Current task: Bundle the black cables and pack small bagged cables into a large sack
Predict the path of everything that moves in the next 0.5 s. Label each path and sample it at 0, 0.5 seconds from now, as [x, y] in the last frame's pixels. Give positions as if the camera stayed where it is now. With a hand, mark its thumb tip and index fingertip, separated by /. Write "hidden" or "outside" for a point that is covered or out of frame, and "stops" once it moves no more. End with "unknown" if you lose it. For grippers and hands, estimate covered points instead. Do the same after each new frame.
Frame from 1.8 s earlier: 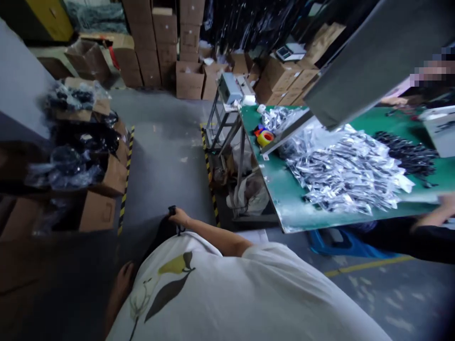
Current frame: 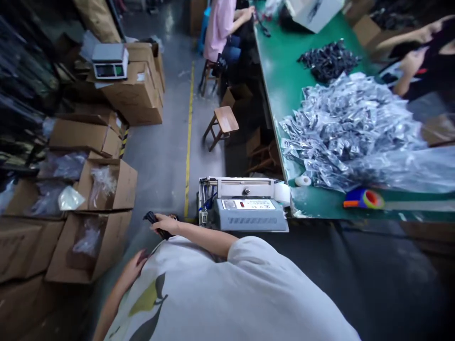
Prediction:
coiled black cable: [156, 224] [171, 165]
left hand: [143, 257]/[144, 252] [127, 177]/[128, 175]
right hand: [150, 230]/[152, 224] [168, 160]/[167, 162]

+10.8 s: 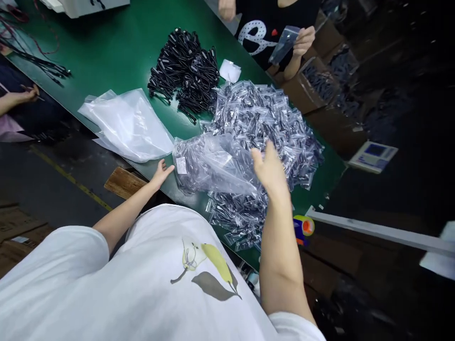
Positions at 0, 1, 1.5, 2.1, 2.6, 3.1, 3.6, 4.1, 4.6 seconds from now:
clear plastic sack filled with bagged cables: [212, 165] [195, 166] [191, 155] [192, 172] [196, 171] [193, 171] [193, 171] [195, 175] [195, 170]
left hand: [172, 167]/[167, 161] [217, 115]/[213, 123] [201, 111]/[198, 120] [204, 107]/[200, 120] [189, 116]/[189, 120] [168, 140]/[167, 139] [182, 125]/[180, 120] [190, 97]/[183, 103] [160, 75]/[169, 82]

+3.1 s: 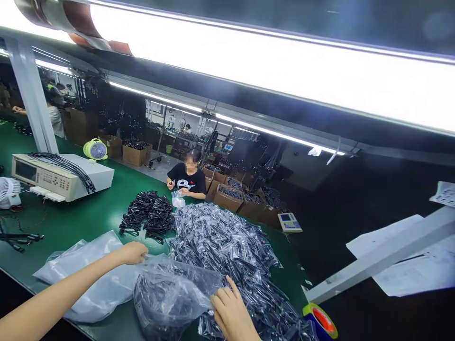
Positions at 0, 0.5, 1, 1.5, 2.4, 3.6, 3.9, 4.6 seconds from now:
clear plastic sack filled with bagged cables: [171, 294] [170, 294] [173, 293] [172, 282] [169, 296] [169, 301] [166, 306] [169, 296]
left hand: [144, 263]/[143, 263] [156, 244]/[153, 242] [160, 225]/[156, 229] [145, 219]/[150, 221] [143, 241]/[143, 243] [169, 264]/[167, 267] [166, 265]/[164, 266] [150, 247]/[148, 249]
right hand: [217, 304]/[212, 306] [230, 300]/[228, 307] [234, 303]/[233, 316] [242, 289]/[237, 294] [230, 293]/[227, 301] [193, 291]/[193, 258] [190, 279]/[189, 279] [187, 279]/[191, 286]

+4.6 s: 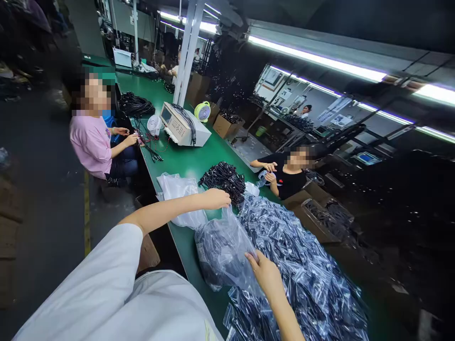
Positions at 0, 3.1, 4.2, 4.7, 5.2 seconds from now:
clear plastic sack filled with bagged cables: [224, 251] outside stops
empty clear plastic sack with label: hidden [189, 196] [196, 196] [249, 173] [204, 230]
left hand: [228, 207]/[225, 207] [190, 216]/[187, 211] [204, 211]/[205, 211] unknown
right hand: [249, 253]/[249, 262] outside [212, 202]/[214, 204] [282, 186]/[274, 180] [236, 261]/[231, 259]

